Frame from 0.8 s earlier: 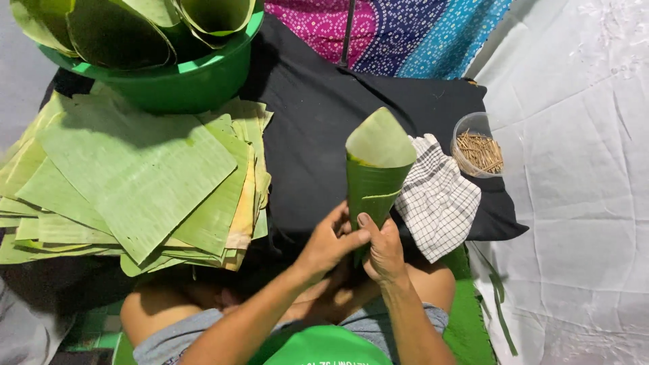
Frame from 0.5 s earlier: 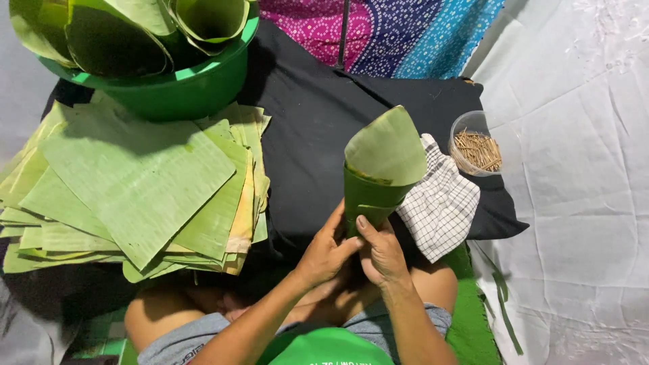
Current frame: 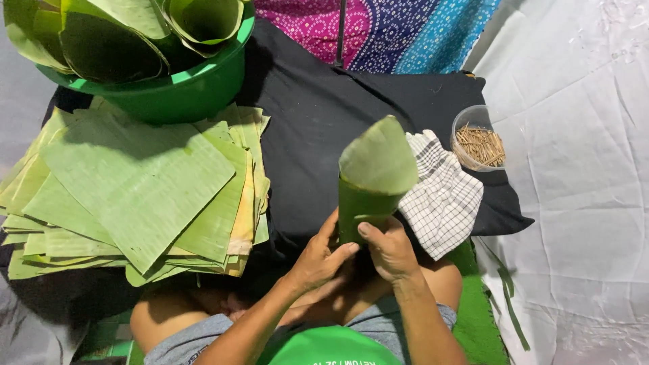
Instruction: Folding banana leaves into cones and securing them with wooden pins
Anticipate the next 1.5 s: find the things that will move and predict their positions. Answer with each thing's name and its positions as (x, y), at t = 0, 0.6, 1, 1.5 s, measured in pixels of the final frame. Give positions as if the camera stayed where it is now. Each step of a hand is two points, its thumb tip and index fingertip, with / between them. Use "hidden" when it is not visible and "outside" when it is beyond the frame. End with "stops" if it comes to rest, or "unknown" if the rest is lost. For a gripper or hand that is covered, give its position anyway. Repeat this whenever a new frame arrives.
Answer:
rolled banana leaf cone: (371, 192) (355, 200) (389, 189) (420, 161)
left hand: (355, 250)/(346, 205) (348, 236)/(340, 202) (385, 221)/(366, 183) (423, 188)/(404, 156)
right hand: (359, 228)/(359, 207) (352, 226)/(348, 228) (416, 217)/(412, 205) (511, 146)/(508, 139)

